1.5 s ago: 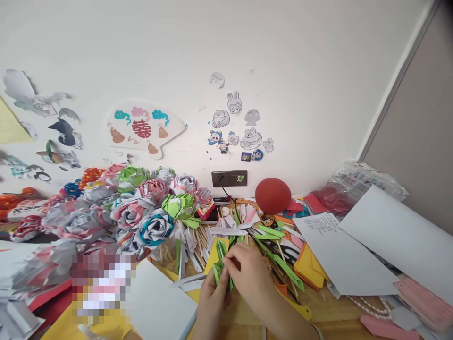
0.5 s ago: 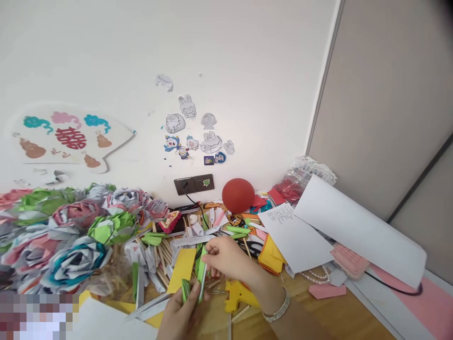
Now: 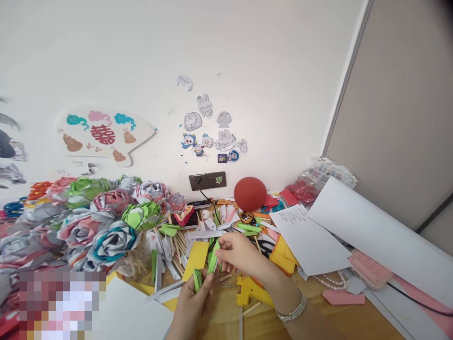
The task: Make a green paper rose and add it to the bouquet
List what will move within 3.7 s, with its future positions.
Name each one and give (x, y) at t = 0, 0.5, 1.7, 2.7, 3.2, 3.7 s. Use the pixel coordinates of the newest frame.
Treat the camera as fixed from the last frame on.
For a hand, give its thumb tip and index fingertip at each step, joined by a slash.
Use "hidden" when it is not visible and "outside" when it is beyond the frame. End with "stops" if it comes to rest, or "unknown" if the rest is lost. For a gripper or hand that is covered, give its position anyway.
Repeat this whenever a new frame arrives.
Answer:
bundle of folded green and white paper petals: (205, 270) (208, 269) (209, 273) (208, 285) (206, 286) (210, 280)
left hand: (214, 272)/(209, 287) (213, 274)/(215, 288) (214, 274)/(219, 291) (205, 267)/(214, 270) (202, 271)/(210, 299) (212, 271)/(218, 288)
right hand: (217, 254)/(218, 252) (213, 256)/(218, 252) (213, 267)/(216, 257) (213, 271)/(208, 256) (208, 280)/(204, 268) (214, 271)/(218, 268)

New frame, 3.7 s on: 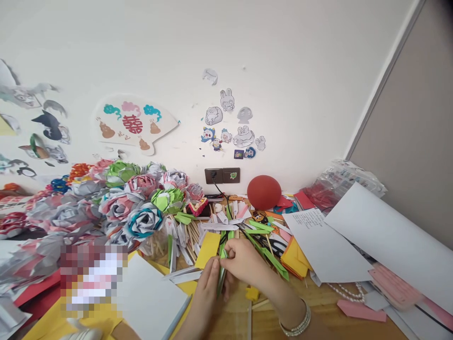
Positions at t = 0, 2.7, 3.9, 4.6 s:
bundle of folded green and white paper petals: (222, 269) (225, 258) stops
left hand: (225, 261)/(229, 278) (227, 262)/(234, 268) (228, 264)/(235, 263) (229, 266)/(232, 257)
right hand: (226, 262)/(230, 259) (226, 249)/(220, 246) (228, 245)/(226, 248) (227, 251)/(223, 250)

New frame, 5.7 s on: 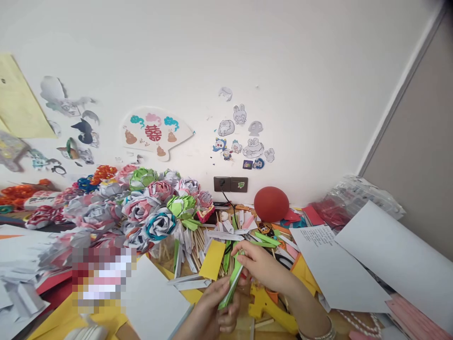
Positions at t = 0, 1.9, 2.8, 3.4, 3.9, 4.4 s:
bundle of folded green and white paper petals: (231, 282) (230, 267) (200, 263) (206, 268) (233, 268) (207, 275)
long folded white paper petal: (225, 236) (225, 236) (227, 233) (277, 266) (325, 292) (306, 256)
left hand: (232, 280)/(243, 288) (233, 275)/(235, 285) (209, 256)/(217, 258) (219, 262)/(220, 268) (233, 275)/(234, 275) (211, 277)/(213, 277)
right hand: (239, 259)/(233, 257) (230, 265)/(226, 265) (226, 238)/(225, 235) (275, 269)/(271, 268) (323, 293)/(315, 287) (295, 253)/(288, 243)

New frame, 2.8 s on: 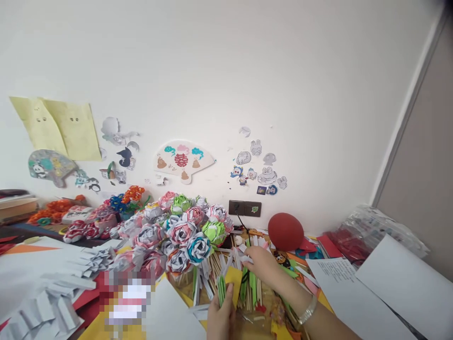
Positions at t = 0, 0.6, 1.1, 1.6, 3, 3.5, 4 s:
bundle of folded green and white paper petals: (222, 289) (227, 295) (252, 298) (228, 304) (259, 271) hidden hidden
long folded white paper petal: (246, 259) (299, 299) (352, 337) (327, 291) (278, 267) (267, 266) (256, 261)
left hand: (231, 282)/(236, 286) (241, 290)/(240, 297) (252, 307)/(253, 307) (232, 306)/(234, 306) (257, 272)/(259, 280) (211, 276)/(211, 281) (198, 281)/(195, 278)
right hand: (245, 264)/(244, 261) (298, 302)/(293, 301) (352, 337)/(342, 329) (317, 286)/(309, 275) (268, 262)/(275, 270) (277, 257)/(278, 267) (279, 250)/(276, 242)

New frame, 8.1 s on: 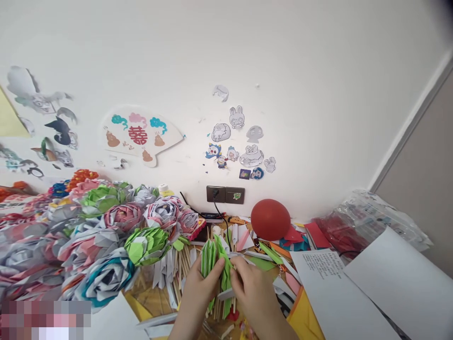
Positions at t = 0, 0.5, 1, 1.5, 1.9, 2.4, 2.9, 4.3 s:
bundle of folded green and white paper petals: (212, 258) (210, 259) (211, 260) (219, 263) (224, 267) (233, 272) (229, 268) hidden
folded green paper petal: (222, 253) (219, 253) (223, 257) (226, 257) (247, 259) (252, 266) (241, 264) hidden
left hand: (223, 256)/(220, 254) (223, 259)/(221, 255) (222, 261)/(221, 255) (224, 269)/(223, 258) (237, 269)/(237, 266) (252, 280)/(246, 280) (245, 271)/(240, 273) unknown
right hand: (236, 271)/(229, 270) (232, 271)/(223, 266) (236, 268)/(227, 272) (232, 266)/(232, 281) (245, 259)/(242, 262) (249, 257)/(246, 261) (241, 270)/(238, 257) (232, 258)/(226, 254)

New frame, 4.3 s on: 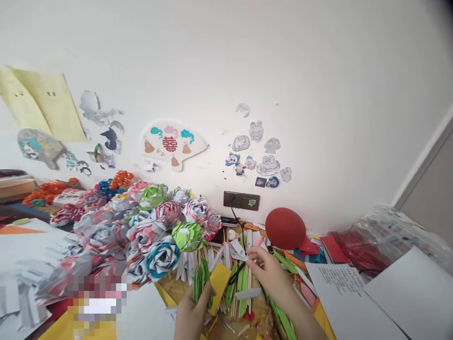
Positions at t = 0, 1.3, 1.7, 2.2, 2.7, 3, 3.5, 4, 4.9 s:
bundle of folded green and white paper petals: hidden (221, 268) (237, 263) (238, 261) (252, 275) (252, 273) (259, 280) (261, 281) (264, 283)
folded white paper petal: (239, 256) (237, 271) (250, 268) (261, 275) (265, 272) (263, 271) (270, 283) (270, 289) (276, 277)
right hand: (249, 258)/(243, 254) (246, 279)/(240, 286) (255, 274)/(252, 286) (263, 273)/(258, 268) (267, 270)/(273, 282) (265, 266)/(274, 281) (272, 266)/(269, 273) (272, 268)/(268, 272) (277, 259)/(277, 265)

